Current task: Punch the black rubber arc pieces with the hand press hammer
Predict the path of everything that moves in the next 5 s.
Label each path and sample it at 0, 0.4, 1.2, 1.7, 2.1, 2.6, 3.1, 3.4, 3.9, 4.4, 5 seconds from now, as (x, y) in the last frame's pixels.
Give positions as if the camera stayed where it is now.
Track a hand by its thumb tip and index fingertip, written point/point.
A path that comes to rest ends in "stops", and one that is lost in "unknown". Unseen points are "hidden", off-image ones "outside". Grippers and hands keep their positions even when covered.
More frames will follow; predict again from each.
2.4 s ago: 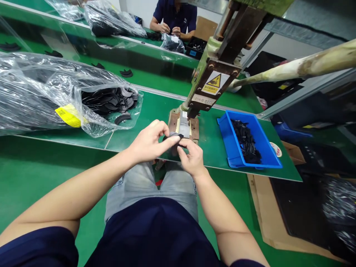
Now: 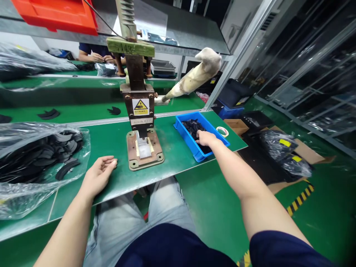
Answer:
tape-wrapped press lever: (189, 82) (189, 82) (189, 82) (189, 82) (192, 78) (181, 110) (171, 123) (171, 124) (172, 125) (171, 124) (169, 122)
thin black strip: hidden (202, 137) (140, 174) (141, 171) (137, 141) (141, 140) (139, 141) (139, 141) (139, 141) (139, 141) hidden
black rubber arc piece: (66, 168) (66, 168) (66, 168) (66, 168) (66, 168) (66, 168) (66, 168) (68, 162) (110, 145) (137, 141) (136, 141)
left hand: (118, 161)/(114, 158) (118, 162)/(114, 158) (142, 182)/(141, 174) (144, 172)/(140, 170) (136, 142)/(134, 141) (138, 142)/(141, 142) (105, 149)/(107, 144) (70, 167)/(65, 162) (111, 141)/(109, 147) (143, 137)/(134, 142) (143, 138)/(140, 139)
right hand: (195, 140)/(197, 136) (200, 137)/(203, 134) (151, 175)/(150, 159) (154, 172)/(147, 161) (204, 99)/(195, 79) (178, 117)/(186, 125) (170, 151)/(177, 155) (170, 152)/(177, 155) stops

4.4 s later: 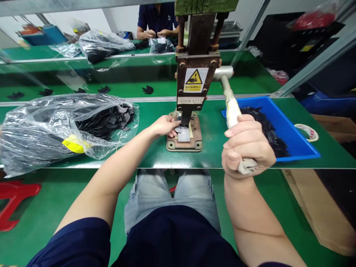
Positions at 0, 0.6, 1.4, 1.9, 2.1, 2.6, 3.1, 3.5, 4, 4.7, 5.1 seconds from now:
tape-wrapped press lever: (233, 111) (228, 108) (231, 111) (230, 110) (231, 112) (230, 111) (229, 111) (229, 109) (279, 62) (320, 19) (320, 19)
thin black strip: (184, 127) hidden hidden hidden hidden hidden hidden hidden (180, 126) (175, 155) (175, 158)
black rubber arc piece: (178, 126) (177, 125) (182, 126) (182, 126) (182, 126) (182, 126) (182, 126) (182, 126) (181, 126) (181, 151) (177, 154)
black rubber arc piece: hidden hidden (124, 106) (141, 111) (162, 134) (167, 125) (174, 124) (174, 125) (175, 125) (168, 151) (165, 155)
left hand: (185, 122)/(176, 126) (185, 124)/(182, 124) (127, 108)/(120, 104) (138, 113)/(137, 112) (160, 131)/(161, 128) (171, 123)/(166, 124) (179, 124)/(174, 126) (182, 124)/(175, 127) (181, 123)/(174, 127) (180, 146)/(172, 151) (180, 148)/(171, 154)

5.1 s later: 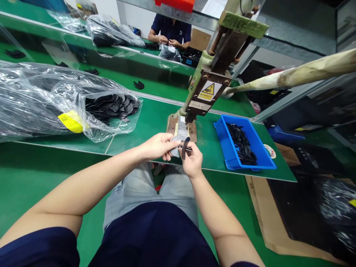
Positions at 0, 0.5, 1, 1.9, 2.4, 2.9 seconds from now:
black rubber arc piece: (185, 147) (180, 147) (181, 149) (171, 87) stops
black rubber arc piece: (176, 145) (177, 150) (179, 151) (171, 88) stops
left hand: (186, 143)/(175, 148) (179, 147)/(169, 152) (181, 146)/(171, 151) (172, 98)/(170, 102) (165, 120)/(160, 121) (159, 123)/(155, 123)
right hand: (179, 151)/(180, 147) (179, 153)/(179, 151) (181, 156)/(180, 153) (225, 173)/(224, 168) (232, 152)/(234, 148) (251, 143)/(251, 140)

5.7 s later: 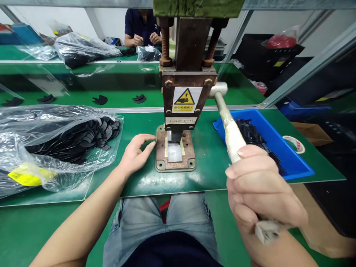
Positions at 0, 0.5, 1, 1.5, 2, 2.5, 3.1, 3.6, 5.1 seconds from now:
black rubber arc piece: hidden hidden hidden (102, 127) (140, 140) (166, 140) stops
left hand: (154, 144)/(156, 140) (129, 157)/(131, 153) (106, 139)/(106, 131) (103, 129)/(105, 130) (145, 137)/(138, 142) (175, 139)/(166, 138) (170, 141)/(166, 143) (103, 140)/(101, 132) (164, 139)/(158, 142)

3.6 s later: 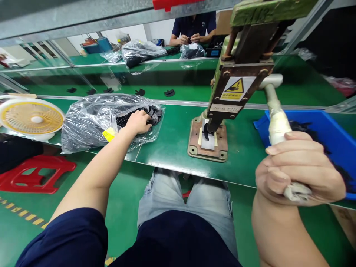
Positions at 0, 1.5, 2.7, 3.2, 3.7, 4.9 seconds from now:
tape-wrapped press lever: (279, 126) (272, 126) (273, 125) outside stops
thin black strip: hidden hidden hidden (198, 140) (206, 166) hidden
black rubber arc piece: (205, 131) (205, 131) (205, 131) (199, 140) (204, 168) (178, 135)
black rubber arc piece: hidden (192, 131) (196, 133) (184, 143) (185, 169) (176, 136)
left hand: (151, 125)/(149, 119) (201, 129)/(194, 132) (204, 130)/(200, 132) (198, 135)/(188, 140) (204, 161)/(194, 163) (179, 130)/(173, 135)
right hand: (270, 169)/(278, 174) (270, 170)/(284, 173) (283, 164)/(288, 160) (249, 131)/(258, 124) (201, 164)/(203, 162) (220, 175)/(219, 164)

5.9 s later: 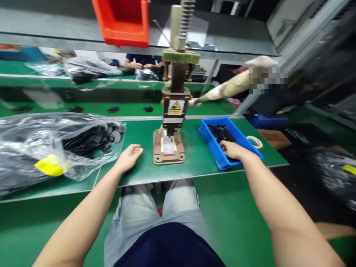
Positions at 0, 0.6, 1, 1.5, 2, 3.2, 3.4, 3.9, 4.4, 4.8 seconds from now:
tape-wrapped press lever: (234, 85) (234, 85) (234, 85) (234, 85) (231, 89) (203, 129) stops
thin black strip: hidden (231, 141) (175, 169) (174, 168) (167, 141) (168, 140) (168, 140) (168, 140) hidden hidden
black rubber arc piece: hidden hidden hidden hidden hidden (119, 128) (122, 132) (164, 140) stops
left hand: (146, 150)/(142, 148) (143, 149)/(139, 146) (176, 175)/(177, 166) (169, 173)/(171, 169) (162, 142)/(166, 141) (120, 133)/(113, 131) (121, 131)/(117, 131) (166, 139)/(161, 139) (171, 137)/(164, 138) (171, 139)/(165, 139)
right hand: (218, 146)/(220, 143) (228, 139)/(228, 137) (179, 172)/(181, 169) (176, 172)/(176, 168) (262, 73)/(239, 65) (202, 157)/(204, 161) stops

